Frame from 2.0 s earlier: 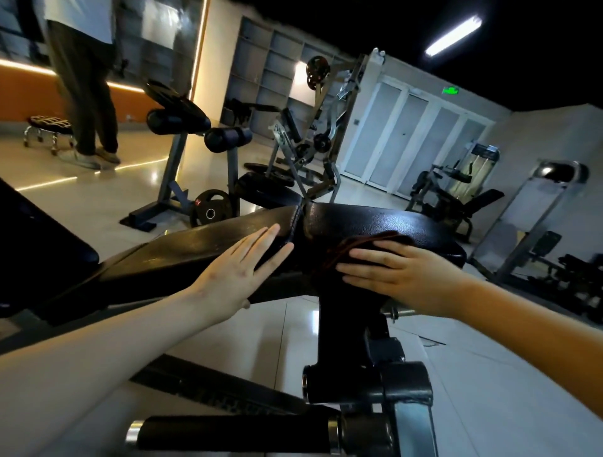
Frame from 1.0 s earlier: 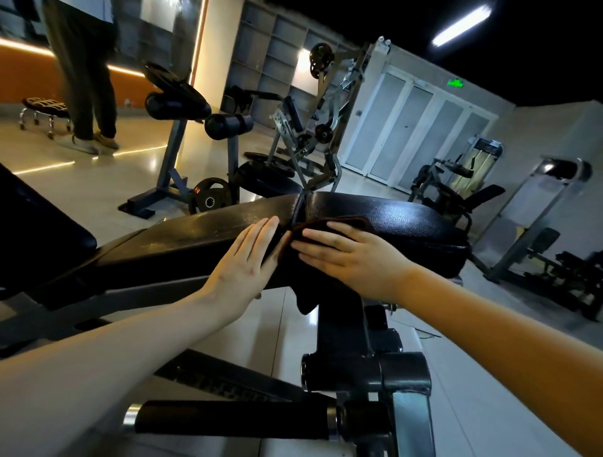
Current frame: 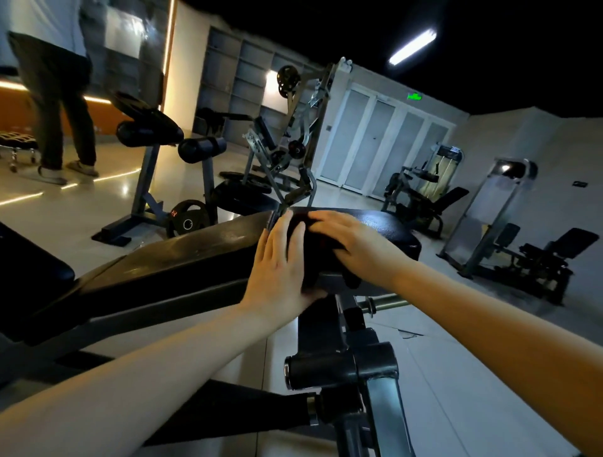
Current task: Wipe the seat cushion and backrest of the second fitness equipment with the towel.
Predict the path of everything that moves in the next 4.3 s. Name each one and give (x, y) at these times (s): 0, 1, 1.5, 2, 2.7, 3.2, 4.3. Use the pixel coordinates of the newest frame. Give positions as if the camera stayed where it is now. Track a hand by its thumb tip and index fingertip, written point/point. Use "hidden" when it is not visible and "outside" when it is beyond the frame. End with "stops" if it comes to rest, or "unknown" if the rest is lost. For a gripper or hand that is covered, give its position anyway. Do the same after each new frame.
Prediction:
dark red towel: (320, 247) (262, 179) (227, 160) (252, 205) (234, 221) (232, 222) (198, 232)
right hand: (335, 242)/(309, 226) (287, 194)/(284, 176) (255, 170)/(256, 164) (277, 209)/(270, 210) (227, 216)/(225, 228) (229, 221)/(209, 220) (194, 231)/(177, 232)

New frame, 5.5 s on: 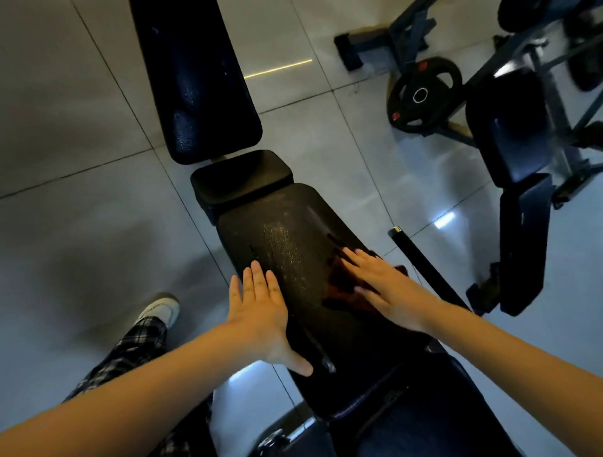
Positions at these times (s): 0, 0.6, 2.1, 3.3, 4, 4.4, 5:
dark red towel: (351, 281) (351, 283) (339, 253) (342, 267) (339, 271) (300, 212) (330, 261)
left hand: (310, 372)/(271, 269) (320, 340)/(296, 246) (318, 355)/(302, 255) (325, 360)/(303, 256) stops
right hand: (353, 286)/(340, 252) (353, 286)/(344, 253) (331, 255)/(331, 227) (345, 272)/(332, 243) (342, 274)/(330, 244) (299, 214)/(294, 193) (323, 263)/(313, 235)

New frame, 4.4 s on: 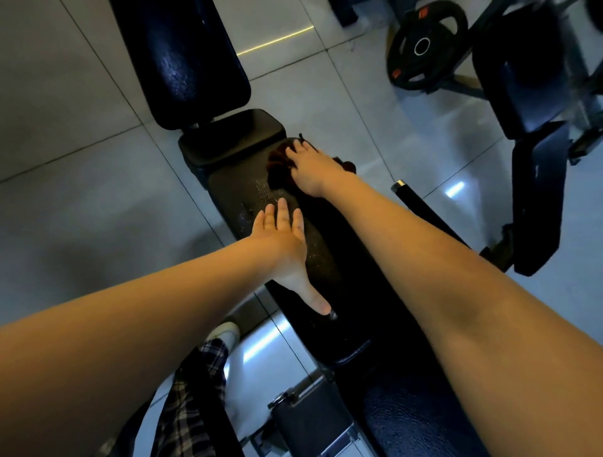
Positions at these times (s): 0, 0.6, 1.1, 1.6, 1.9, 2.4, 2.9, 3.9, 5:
dark red towel: (294, 165) (327, 210) (342, 242) (320, 215) (346, 302) (330, 237) (315, 245) (343, 316) (402, 245)
left hand: (324, 308)/(299, 207) (327, 309)/(294, 207) (328, 310)/(288, 211) (311, 316)/(285, 213) (306, 317)/(288, 210) (309, 315)/(289, 209) (306, 320)/(290, 211) (289, 312)/(295, 213) (388, 208)/(401, 209)
right hand: (293, 166)/(287, 145) (320, 212)/(308, 185) (340, 248)/(322, 215) (309, 216)/(299, 187) (349, 309)/(321, 266) (322, 237)/(318, 205) (310, 242)/(305, 210) (308, 325)/(304, 289) (443, 242)/(443, 173)

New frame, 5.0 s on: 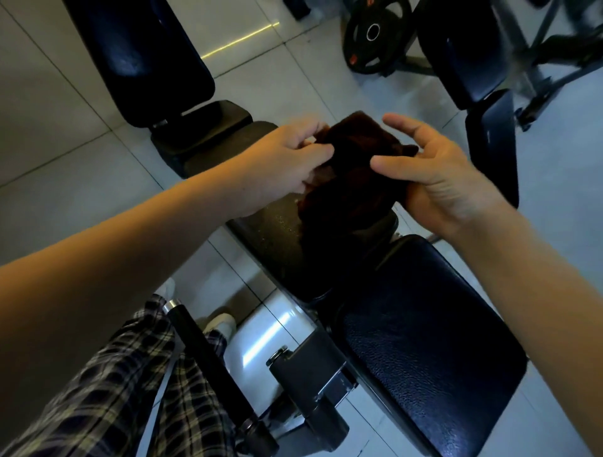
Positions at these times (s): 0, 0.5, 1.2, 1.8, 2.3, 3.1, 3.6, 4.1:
dark red towel: (351, 179) (356, 147) (434, 147) hidden hidden hidden hidden hidden
left hand: (334, 149)/(346, 149) (344, 96)/(356, 98) (419, 116)/(435, 54) unknown
right hand: (376, 165)/(377, 118) (398, 167)/(399, 150) (543, 106)/(597, 99) unknown

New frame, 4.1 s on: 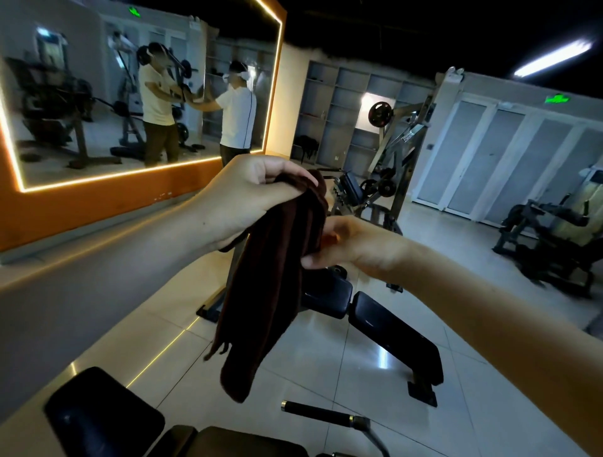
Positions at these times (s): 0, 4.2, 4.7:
dark red towel: (269, 273) outside outside
left hand: (303, 190)/(321, 182) outside outside
right hand: (302, 266)/(293, 251) (288, 455)/outside outside

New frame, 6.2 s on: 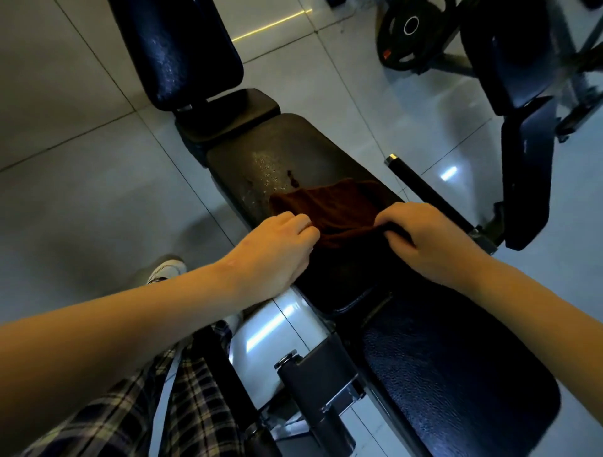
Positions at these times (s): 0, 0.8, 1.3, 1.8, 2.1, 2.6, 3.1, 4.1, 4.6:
dark red towel: (339, 215) (314, 217) (294, 241) (226, 133) (218, 149) (247, 134) (232, 132) (253, 194) (270, 186)
left hand: (309, 250)/(312, 243) (256, 191)/(233, 157) (229, 212)/(232, 157) (208, 199)/(209, 148) (216, 181)/(203, 139) (226, 142)/(226, 134) (223, 146)/(219, 123) (193, 190)/(200, 173) (218, 202)/(228, 157)
right hand: (383, 234)/(372, 230) (332, 238)/(322, 215) (299, 258)/(292, 238) (243, 131)/(229, 126) (240, 159)/(218, 149) (263, 128)/(252, 122) (247, 135)/(237, 115) (231, 187)/(248, 168) (256, 173)/(236, 134)

